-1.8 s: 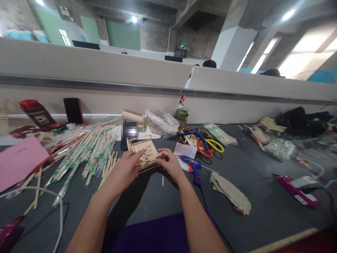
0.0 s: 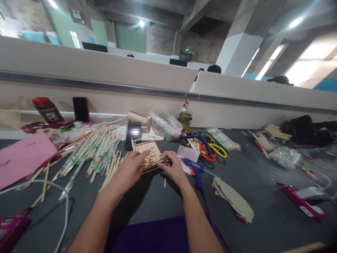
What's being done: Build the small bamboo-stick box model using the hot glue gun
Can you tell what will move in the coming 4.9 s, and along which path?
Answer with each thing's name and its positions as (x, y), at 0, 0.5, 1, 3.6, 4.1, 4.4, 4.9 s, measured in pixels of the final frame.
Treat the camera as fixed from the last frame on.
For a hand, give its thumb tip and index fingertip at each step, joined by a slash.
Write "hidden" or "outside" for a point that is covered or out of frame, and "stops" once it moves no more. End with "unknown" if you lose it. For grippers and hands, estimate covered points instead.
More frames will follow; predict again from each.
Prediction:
right hand: (159, 165)/(160, 157) (170, 154)/(169, 154) (208, 147)/(211, 152) unknown

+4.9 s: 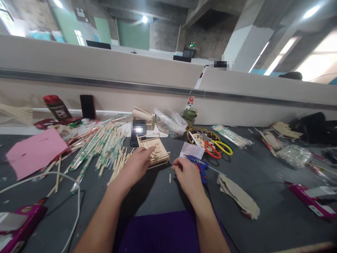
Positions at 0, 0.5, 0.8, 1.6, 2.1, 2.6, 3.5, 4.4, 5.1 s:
right hand: (174, 166)/(173, 164) (160, 148)/(164, 150) (155, 156)/(158, 144) (169, 158)/(171, 158) (168, 159)/(170, 158) (168, 159)/(168, 158) (168, 159)/(168, 161) (161, 164)/(165, 162) (164, 158)/(166, 161)

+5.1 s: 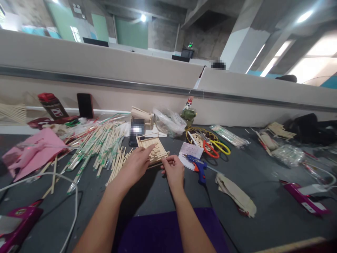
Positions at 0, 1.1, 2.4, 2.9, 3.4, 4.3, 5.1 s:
right hand: (163, 158)/(165, 161) (166, 158)/(165, 160) (165, 159)/(165, 160) (166, 158)/(165, 159) (166, 157)/(165, 157) (166, 156)/(166, 157) (168, 154)/(166, 150)

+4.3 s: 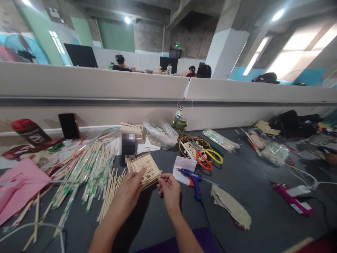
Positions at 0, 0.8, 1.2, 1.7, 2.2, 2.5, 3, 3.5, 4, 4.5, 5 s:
right hand: (160, 178)/(161, 178) (162, 176)/(160, 171) (161, 174)/(158, 172) (162, 177)/(159, 174) stops

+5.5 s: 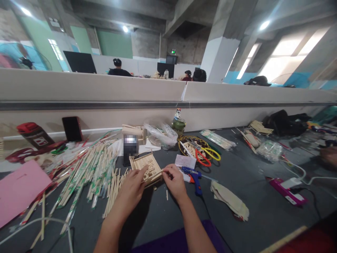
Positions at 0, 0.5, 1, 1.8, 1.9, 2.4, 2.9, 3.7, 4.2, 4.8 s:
right hand: (164, 173)/(161, 173) (166, 175)/(160, 174) (164, 175)/(162, 176) (164, 171)/(162, 172) (164, 171)/(163, 172) (165, 171)/(165, 175) (169, 170)/(169, 175) (163, 174)/(163, 177) (163, 174)/(163, 175) (171, 143)/(170, 140)

